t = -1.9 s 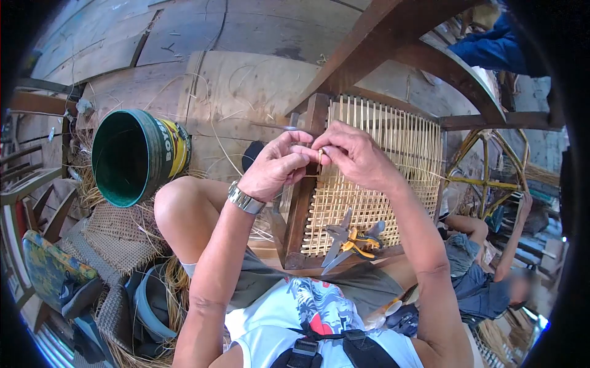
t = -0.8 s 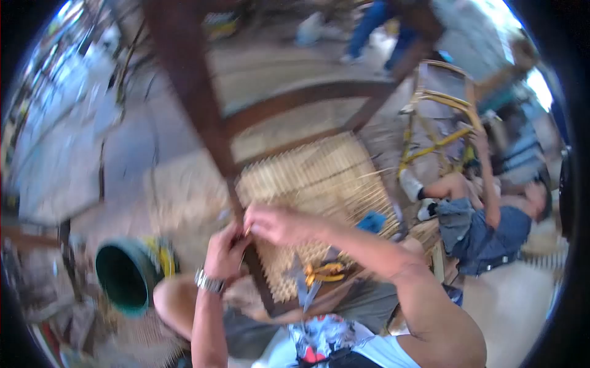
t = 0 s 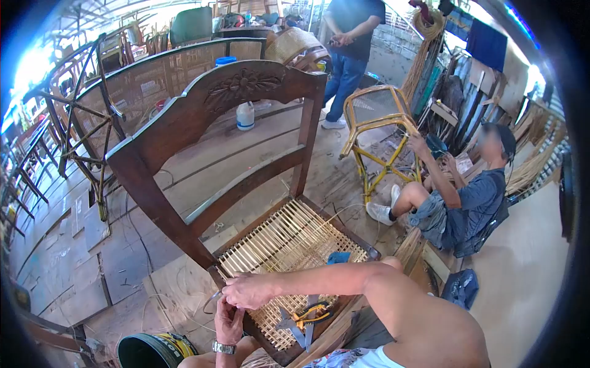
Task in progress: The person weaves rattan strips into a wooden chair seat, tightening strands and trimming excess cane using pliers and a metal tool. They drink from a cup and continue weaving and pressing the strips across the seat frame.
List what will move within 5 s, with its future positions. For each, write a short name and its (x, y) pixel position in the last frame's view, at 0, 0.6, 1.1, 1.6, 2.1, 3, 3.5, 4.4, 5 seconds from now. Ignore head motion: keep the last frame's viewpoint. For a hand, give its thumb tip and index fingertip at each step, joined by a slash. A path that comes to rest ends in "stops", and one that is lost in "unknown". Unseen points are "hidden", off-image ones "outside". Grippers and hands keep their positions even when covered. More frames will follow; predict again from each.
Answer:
thin rattan strip: (300, 241) (298, 241) (297, 240) (269, 266) (281, 260) (283, 261) (285, 260) (279, 261) (277, 258)
left hand: (242, 306)/(229, 292) (245, 303)/(235, 302) (238, 308)/(234, 309) (242, 305)/(236, 304) (242, 308)/(241, 300) (235, 298)/(231, 290) (248, 289)/(252, 287) (283, 301)/(262, 279) (260, 310)/(235, 282)
right hand: (240, 307)/(241, 303) (237, 301)/(238, 297) (237, 304)/(238, 303) (271, 263)/(265, 255) (331, 218)/(337, 217) (327, 216)/(328, 213) (327, 215)/(341, 215) (332, 216)/(346, 216) (347, 209)/(350, 211)

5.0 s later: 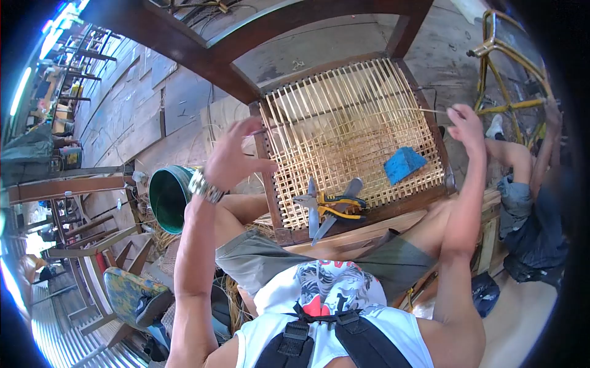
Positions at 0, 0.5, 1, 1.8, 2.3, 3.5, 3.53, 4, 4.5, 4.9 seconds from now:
yellow-handled pliers: (332, 204) (332, 204) (332, 204) (379, 175) (387, 178) stops
long flat metal weaving tool: (336, 212) (336, 212) (336, 212) (342, 202) (370, 182) (378, 170) (375, 171) (359, 161) (367, 157) (336, 181)
pointed knife blade: (313, 208) (313, 208) (313, 208) (313, 192) (339, 199) (347, 203) stops
blue sponge: (404, 165) (404, 165) (404, 165) (404, 165) (404, 165) (404, 165) (404, 165) (417, 150) stops
thin rattan strip: (350, 121) (355, 127) (364, 125) (343, 115) (343, 115) (343, 115) (343, 115) hidden hidden hidden
left hand: (278, 175)/(265, 129) (267, 151)/(271, 139) (250, 161)/(249, 154) (327, 221)/(320, 213) (321, 186)/(308, 174) (356, 184)/(345, 169) (360, 185)/(347, 169) (333, 160)/(323, 156) (337, 159)/(324, 155) (299, 174)/(292, 175)
right hand: (450, 108)/(452, 113) (296, 150)/(287, 142) (278, 152)/(274, 143) (376, 200)/(388, 180) (368, 233)/(376, 223) (413, 193)/(435, 182) (418, 185)/(442, 175) (418, 168)/(437, 164) (385, 280)/(389, 275) (439, 291)/(455, 296)

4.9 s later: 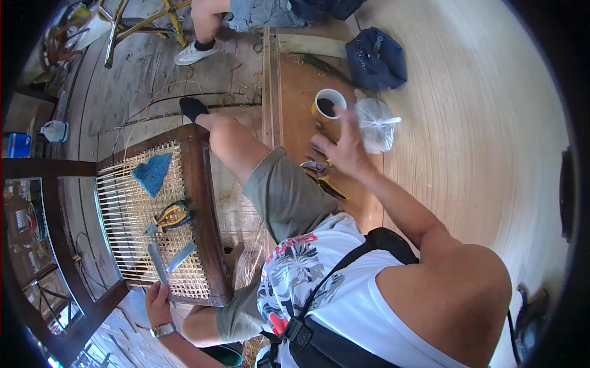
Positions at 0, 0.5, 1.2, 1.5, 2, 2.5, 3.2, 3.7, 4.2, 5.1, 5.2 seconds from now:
long flat metal weaving tool: (159, 267) (228, 211) hidden hidden hidden hidden hidden hidden hidden hidden hidden
yellow paper cup: (328, 105) (326, 104) (346, 94) (285, 134) outside hidden hidden hidden (323, 78) (334, 110) (334, 110)
left hand: (162, 284)/(165, 286) (235, 214)/(233, 210) (342, 190)/(340, 182) (254, 265)/(247, 249) (233, 275)/(231, 260) (220, 276)/(219, 258) (213, 280)/(216, 256) (214, 322)/(214, 288) (215, 303)/(213, 282) (187, 292)/(195, 277) (184, 291)/(191, 276)
right hand: (315, 142)/(330, 114) (315, 116)/(351, 92) (351, 126)/(374, 32) (340, 227)/outside unknown

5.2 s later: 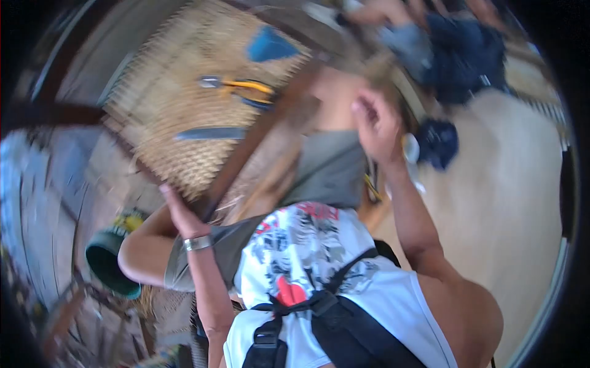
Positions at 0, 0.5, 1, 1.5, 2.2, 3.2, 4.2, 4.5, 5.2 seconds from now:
long flat metal weaving tool: hidden hidden hidden hidden (395, 128) (138, 111) (165, 163) (190, 136) (176, 158)
thin rattan strip: hidden (185, 81) (185, 81) (180, 86) (181, 79) (174, 87) (174, 94) (158, 92) (161, 85)
left hand: (162, 186)/(172, 178) (173, 183)/(180, 170) (161, 222)/(173, 214) (156, 181)/(148, 179) (123, 168)/(119, 165) (143, 159)/(142, 168) (141, 163)/(140, 171) (118, 154)/(112, 148) (139, 140)/(140, 143)
right hand: (358, 108)/(361, 97) (371, 183)/(372, 184) (363, 173)/(368, 171) (367, 175)/(370, 175) (405, 123)/(397, 123) (128, 125)/(131, 115) (143, 153)/(149, 149) (160, 136)/(162, 136) (155, 152)/(154, 147)

